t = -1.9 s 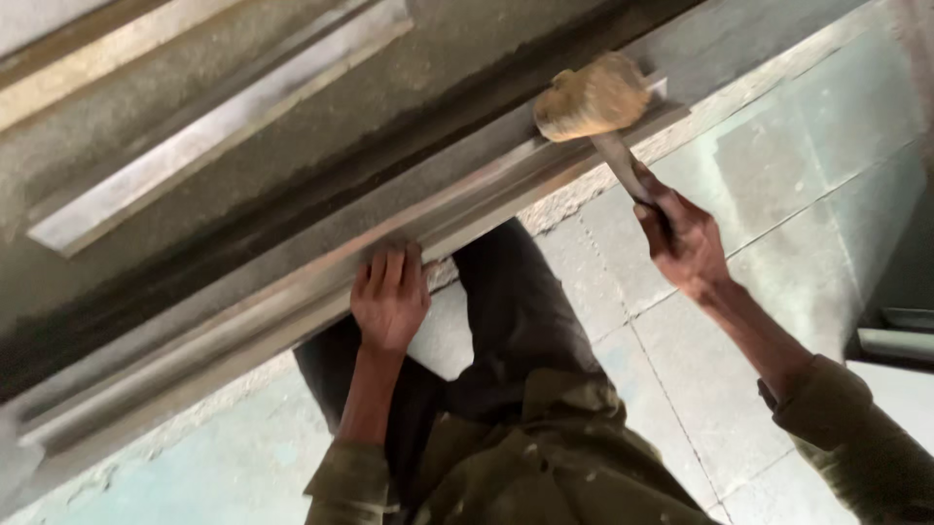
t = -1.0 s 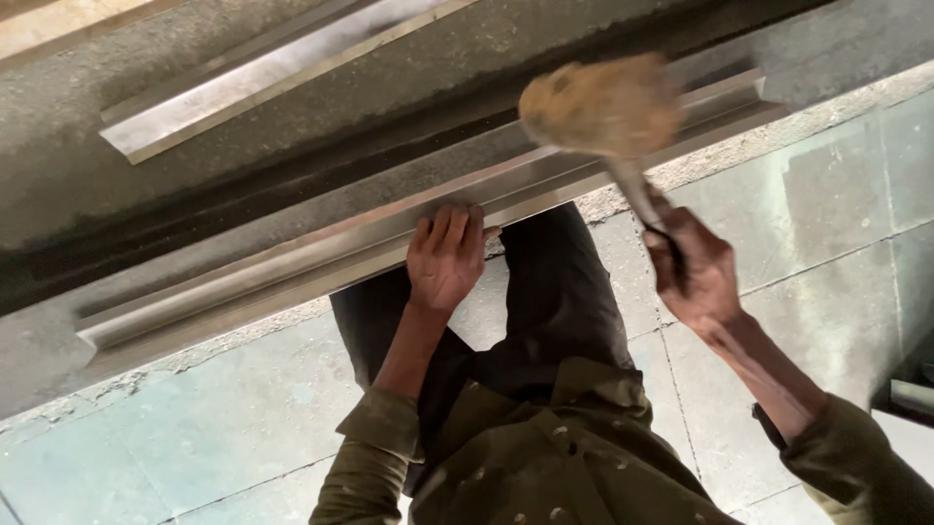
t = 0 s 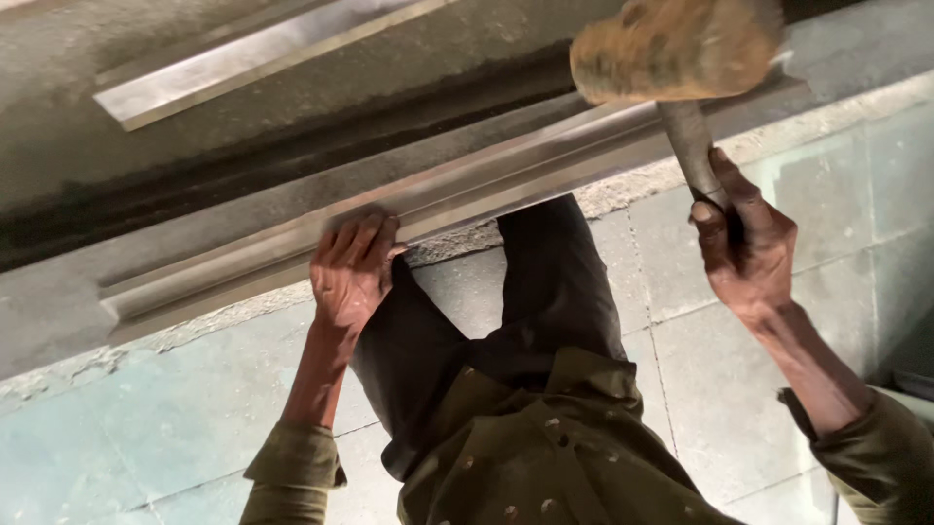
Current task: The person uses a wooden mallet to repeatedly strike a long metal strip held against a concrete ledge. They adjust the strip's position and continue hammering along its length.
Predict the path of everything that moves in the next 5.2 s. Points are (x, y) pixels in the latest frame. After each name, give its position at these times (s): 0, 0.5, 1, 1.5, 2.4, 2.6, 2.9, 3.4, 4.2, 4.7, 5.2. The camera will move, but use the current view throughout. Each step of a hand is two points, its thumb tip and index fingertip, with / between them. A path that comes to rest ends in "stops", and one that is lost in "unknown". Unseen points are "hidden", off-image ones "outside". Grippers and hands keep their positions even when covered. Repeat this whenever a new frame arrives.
wooden mallet: (676, 70) (592, 112) (608, 70) (509, 143) (491, 144) (455, 136) (419, 161) (361, 178) (188, 220) (457, 150) (621, 116)
long folded metal strip: (444, 195) (473, 181) (488, 170) (501, 174) (495, 194) (484, 189) (474, 198) (440, 213) (420, 216) (456, 218) (471, 172)
left hand: (403, 246)/(392, 223) (418, 238)/(414, 215) (442, 227)/(433, 204) (460, 231)/(447, 207) (330, 283)/(315, 272) (329, 282)/(320, 264) (328, 280)/(305, 265) (345, 274)/(325, 259) (344, 271)/(330, 256) (339, 262)/(331, 256) (353, 238)/(334, 177)
right hand: (690, 208)/(698, 167) (661, 216)/(650, 204) (644, 214)/(646, 170) (582, 240)/(571, 210) (567, 254)/(563, 212) (549, 235)/(532, 192) (512, 251)/(495, 230) (448, 240)/(432, 235) (308, 264)/(256, 235) (533, 230)/(512, 199) (665, 251)/(665, 208)

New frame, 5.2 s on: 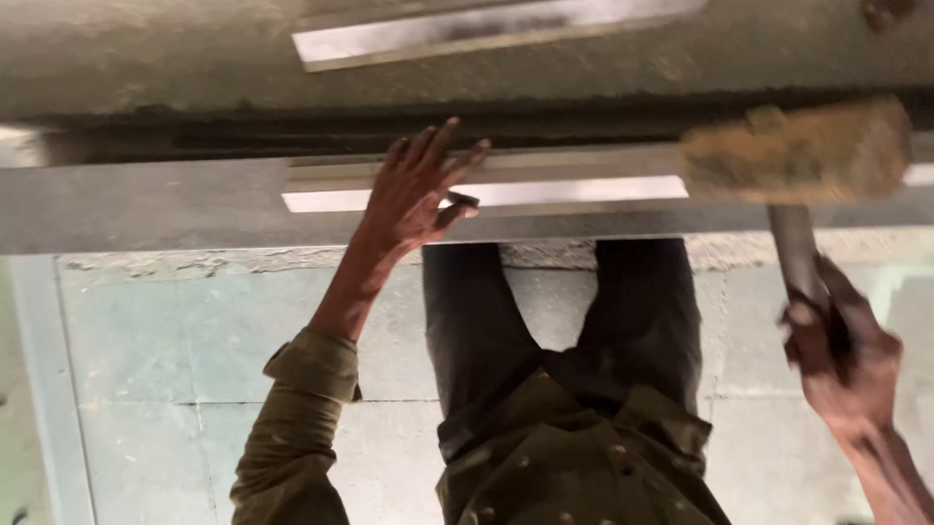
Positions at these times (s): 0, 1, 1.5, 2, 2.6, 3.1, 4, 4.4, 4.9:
wooden mallet: (792, 168) (759, 301) (710, 294) (848, 244) (591, 189) (411, 144) (467, 126) (511, 103) (539, 112)
long folded metal strip: (613, 181) (640, 160) (250, 114) (373, 178) (453, 204) (417, 192) (430, 187) (436, 186) (429, 191)
left hand: (474, 211)/(479, 149) (591, 181)/(575, 142) (222, 109)/(278, 138) (403, 188)/(407, 186) (448, 208)/(454, 204) (440, 202)/(456, 199) (450, 199)/(461, 198) (453, 200)/(464, 198) (455, 192)/(467, 196)
right hand: (796, 311)/(809, 269) (752, 401)/(763, 370) (726, 356)/(735, 326) (816, 361)/(837, 334) (650, 277)/(643, 240) (506, 191)/(486, 167) (556, 191)/(539, 162) (579, 195)/(565, 155) (611, 209)/(599, 182)

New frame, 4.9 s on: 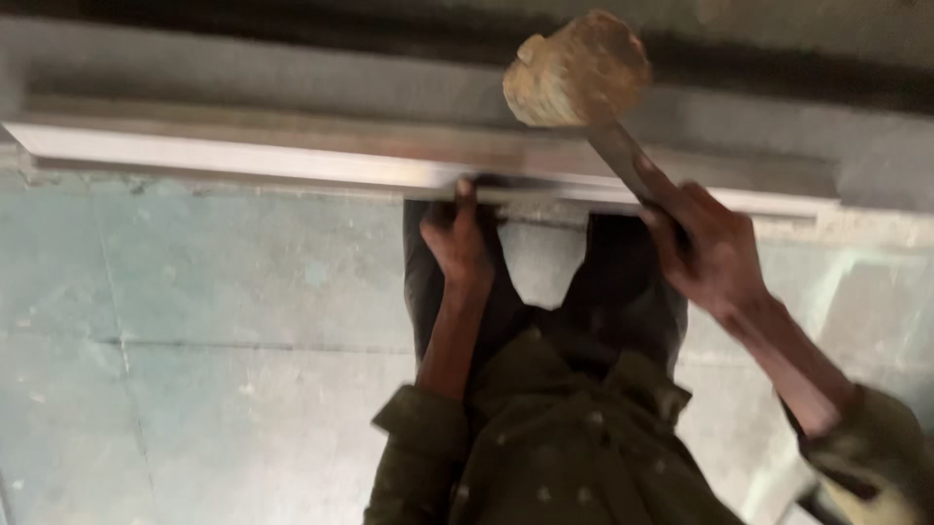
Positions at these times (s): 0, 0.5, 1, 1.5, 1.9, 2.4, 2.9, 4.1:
wooden mallet: (587, 88) (577, 113) (559, 114) (551, 85) (510, 109) (646, 112) (748, 111) (733, 131)
long folded metal strip: (438, 163) (454, 161) (456, 168) (470, 166) (476, 164) (481, 164) (475, 153) (500, 154)
left hand: (470, 168)/(479, 175) (506, 167)/(499, 163) (514, 168)/(504, 167) (521, 168)/(506, 161) (524, 168)/(512, 161) (527, 166)/(516, 163) stops
right hand: (651, 209)/(645, 178) (641, 219)/(633, 184) (645, 210)/(636, 174) (628, 206)/(626, 160) (619, 207)/(611, 169) (691, 230)/(697, 201) (745, 229)/(752, 195) (794, 253)/(792, 227)

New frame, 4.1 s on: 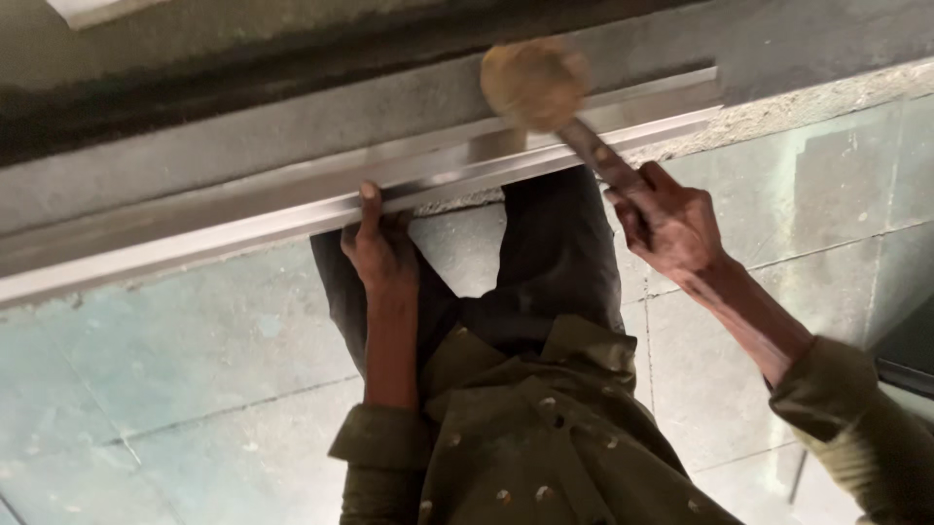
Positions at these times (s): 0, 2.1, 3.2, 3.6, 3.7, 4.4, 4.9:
wooden mallet: (543, 96) (646, 6) (243, 78) (217, 152) (189, 99) (96, 190) (9, 230)
long folded metal strip: (343, 190) (324, 197) (220, 228) (218, 230) stops
left hand: (369, 192)/(373, 190) (192, 241)/(212, 228) (193, 236)/(219, 227) (197, 237)/(221, 228) (195, 238)/(218, 228) (189, 241)/(213, 230) (195, 238)/(221, 228)
right hand: (644, 195)/(629, 172) (725, 169)/(726, 135) (364, 195)/(331, 160) (328, 206)/(285, 177) (319, 206)/(279, 166) (219, 220)/(177, 196) (131, 231)/(77, 207)

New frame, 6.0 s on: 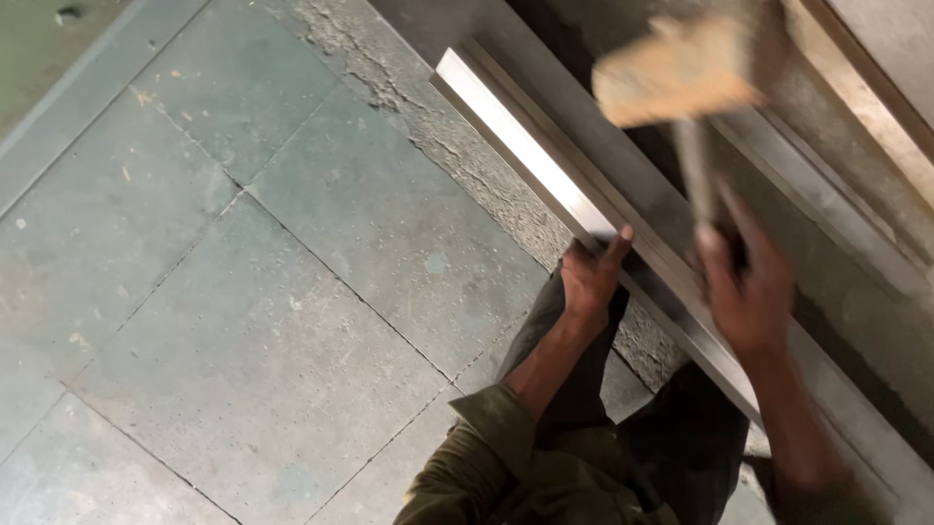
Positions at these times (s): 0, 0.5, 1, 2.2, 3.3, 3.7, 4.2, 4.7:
wooden mallet: (687, 88) (804, 514) outside outside outside outside (916, 504) outside
long folded metal strip: (642, 265) (712, 294) (768, 353) (766, 382) (774, 399) (793, 427) (801, 437) (789, 433)
left hand: (634, 235)/(614, 243) (706, 326)/(736, 272) (729, 356)/(774, 365) (762, 415)/(772, 402) (731, 388)/(752, 379) (754, 415)/(771, 402) (750, 423)/(765, 411) (686, 362)/(701, 340)
right hand: (709, 237)/(724, 190) outside outside outside outside outside outside outside

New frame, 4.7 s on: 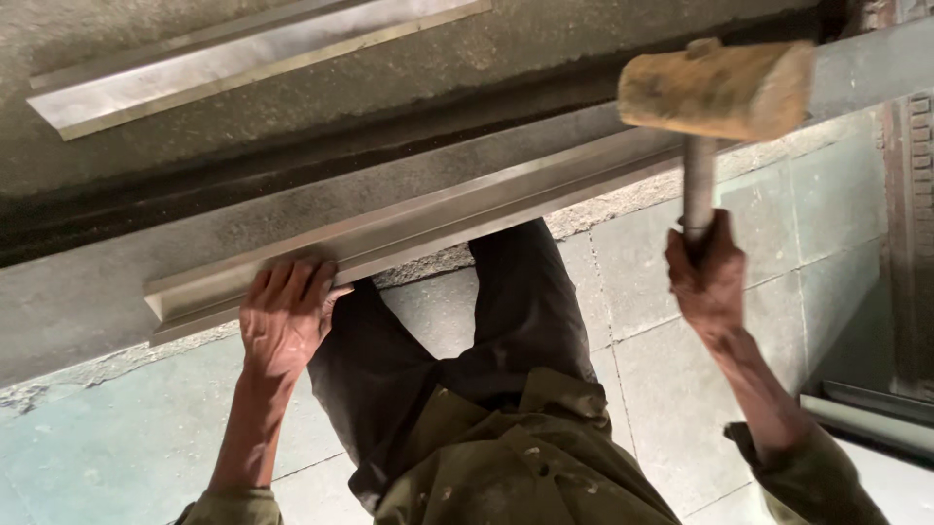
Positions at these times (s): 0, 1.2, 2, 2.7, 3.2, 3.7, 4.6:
wooden mallet: (709, 105) (479, 185) (357, 184) (279, 186) (461, 180) (515, 188) (540, 170)
long folded metal strip: (467, 211) (527, 184) (488, 192) (491, 194) (506, 174) (531, 187) (469, 197)
left hand: (342, 288)/(324, 266) (390, 256)/(387, 243) (377, 250)/(373, 239) (384, 254)/(380, 239) (373, 248)/(365, 239) (429, 248)/(408, 232) (481, 224)/(472, 209)
right hand: (669, 229)/(676, 221) (526, 275)/(539, 249) (456, 256)/(455, 224) (395, 249)/(389, 208) (545, 244)/(537, 199) (584, 256)/(589, 228) (619, 246)/(624, 225)

